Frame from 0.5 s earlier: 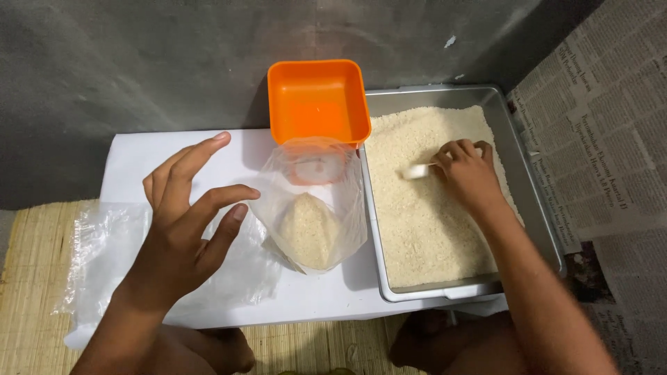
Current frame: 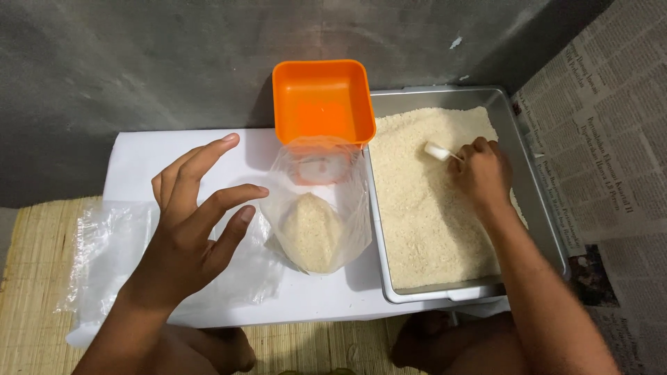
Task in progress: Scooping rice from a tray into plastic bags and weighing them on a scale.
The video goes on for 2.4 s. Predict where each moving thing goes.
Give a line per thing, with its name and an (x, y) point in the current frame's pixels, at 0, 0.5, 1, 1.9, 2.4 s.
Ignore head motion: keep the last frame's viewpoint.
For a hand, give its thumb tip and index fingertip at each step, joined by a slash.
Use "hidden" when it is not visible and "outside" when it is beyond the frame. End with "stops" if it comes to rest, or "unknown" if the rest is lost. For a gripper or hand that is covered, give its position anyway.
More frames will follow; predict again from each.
small white plastic measuring scoop: (438, 152) (446, 136) (438, 129) (333, 160) (319, 169)
left hand: (257, 214)/(265, 196) (261, 215)/(269, 196) (260, 218)/(268, 199) (263, 237)/(273, 190) (274, 249)/(275, 174)
right hand: (455, 163)/(462, 158) (463, 157)/(467, 143) (453, 146)/(470, 130) (370, 186)/(371, 178) (359, 176)/(360, 187)

